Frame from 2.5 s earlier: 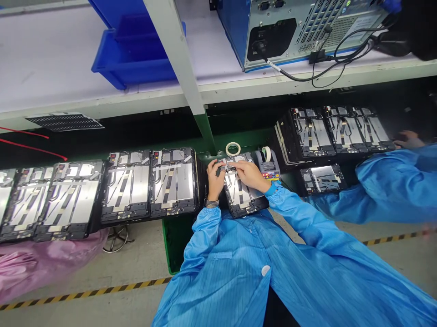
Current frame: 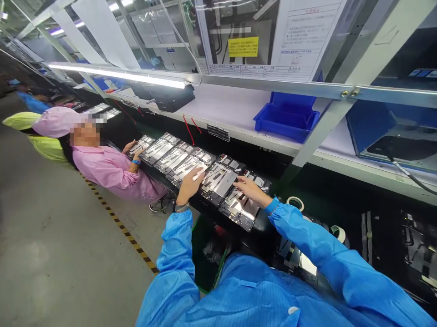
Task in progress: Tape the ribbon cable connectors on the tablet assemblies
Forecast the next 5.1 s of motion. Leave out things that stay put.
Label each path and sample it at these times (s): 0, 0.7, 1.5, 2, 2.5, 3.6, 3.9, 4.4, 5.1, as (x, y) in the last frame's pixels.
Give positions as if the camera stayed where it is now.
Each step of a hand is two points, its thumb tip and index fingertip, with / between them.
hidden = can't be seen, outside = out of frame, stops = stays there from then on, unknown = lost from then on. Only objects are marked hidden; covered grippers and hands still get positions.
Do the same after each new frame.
small strip of white tape: hidden hidden hidden (327, 273) (326, 271) (350, 252) (311, 223) (311, 221) hidden
left hand: (201, 174)/(199, 171) (179, 179)/(173, 182) (296, 247)/(297, 250) (286, 214)/(285, 210) (287, 214)/(285, 210) (320, 230)/(319, 218) (314, 228)/(311, 215) stops

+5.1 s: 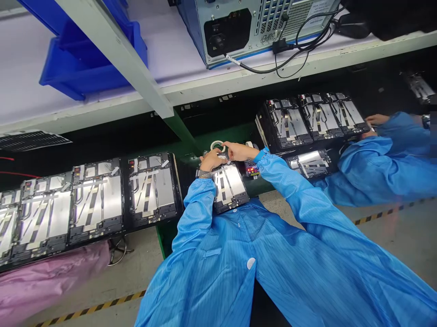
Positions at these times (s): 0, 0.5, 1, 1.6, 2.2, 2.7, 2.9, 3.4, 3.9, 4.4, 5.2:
small strip of white tape: hidden hidden (236, 129) (240, 140) (202, 154) (203, 158) (202, 156) (205, 172) (205, 170) hidden hidden
left hand: (228, 161)/(222, 153) (228, 161)/(222, 154) (228, 161)/(222, 154) (226, 158)/(220, 151) (206, 171)/(201, 166) (207, 169)/(203, 166) (207, 169)/(202, 165) (207, 170)/(200, 164) (206, 172)/(208, 167) (206, 170)/(208, 167) (209, 176)/(200, 168)
right hand: (231, 160)/(219, 148) (228, 162)/(220, 145) (232, 154)/(234, 134) (235, 155)/(238, 145) (212, 165)/(199, 154) (211, 164)/(199, 158) (211, 167)/(203, 158) (213, 172)/(208, 171) (214, 166)/(208, 169) (219, 172)/(209, 166) (241, 176)/(240, 168)

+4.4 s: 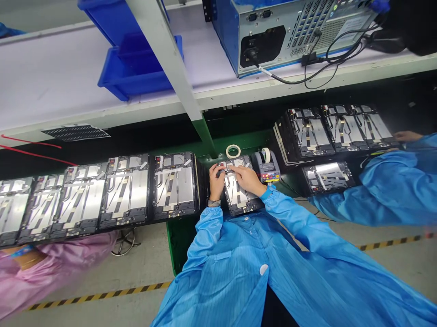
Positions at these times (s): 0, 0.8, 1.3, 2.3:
open tablet assembly with silver backplate: (242, 186) (242, 185) (226, 178) (176, 184)
left hand: (223, 171)/(225, 169) (226, 178)/(218, 169) (207, 192)/(195, 177) (170, 187)/(162, 177)
right hand: (236, 175)/(228, 168) (258, 181)/(257, 173) (240, 200)/(245, 172) (187, 207)/(191, 181)

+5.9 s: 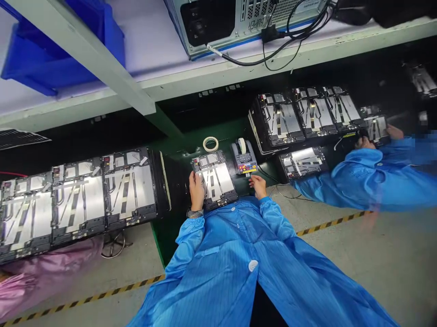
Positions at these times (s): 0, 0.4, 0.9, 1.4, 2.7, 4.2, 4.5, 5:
small strip of white tape: (248, 175) (250, 175) (248, 177) (240, 157) (214, 155) hidden hidden hidden
left hand: (196, 174)/(194, 170) (195, 174)/(193, 170) (207, 168)/(196, 159) (218, 159)/(211, 151) stops
right hand: (249, 175)/(252, 177) (250, 175)/(252, 178) (244, 174)/(251, 177) (237, 163)/(244, 152) (223, 158)/(212, 146) (219, 160)/(211, 144) (219, 161)/(211, 146) (220, 156)/(220, 139)

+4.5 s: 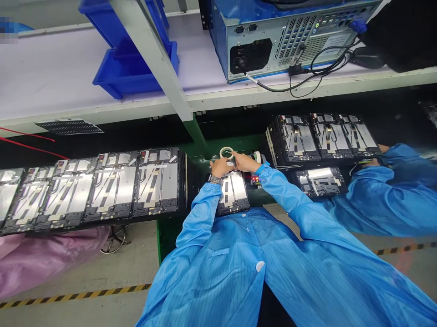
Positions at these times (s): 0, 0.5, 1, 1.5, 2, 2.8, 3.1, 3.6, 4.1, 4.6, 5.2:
small strip of white tape: hidden (236, 148) (248, 153) (216, 164) (208, 163) (211, 164) (213, 165) (215, 164) (212, 176) stops
left hand: (236, 168)/(230, 161) (237, 167)/(230, 161) (239, 168)/(231, 161) (207, 168)/(206, 163) (214, 173)/(210, 168) (215, 172)/(211, 168) (215, 172)/(210, 167) (215, 172)/(211, 166) (214, 174)/(209, 164) (214, 175)/(214, 167) (214, 174)/(217, 170)
right hand: (236, 169)/(230, 154) (237, 165)/(239, 149) (244, 163)/(248, 156) (224, 175)/(219, 162) (218, 169)/(208, 163) (220, 169)/(211, 163) (222, 170)/(213, 163) (220, 169)/(215, 161) (217, 178)/(215, 174) (222, 170)/(217, 172) (224, 171)/(218, 172)

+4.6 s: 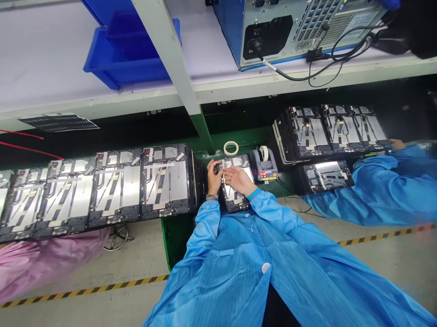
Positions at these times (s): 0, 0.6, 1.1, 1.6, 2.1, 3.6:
open tablet assembly with silver backplate: (238, 184) (238, 184) (238, 184) (238, 184) (238, 184) (235, 199)
left hand: (221, 171)/(221, 163) (222, 170)/(224, 166) (222, 169)/(224, 165) (221, 169)/(224, 165) (222, 168)/(224, 165) (213, 225)/(197, 204)
right hand: (230, 167)/(226, 168) (232, 167)/(227, 168) (232, 171)/(223, 166) (232, 170)/(224, 166) (232, 173)/(225, 169) (256, 215)/(249, 184)

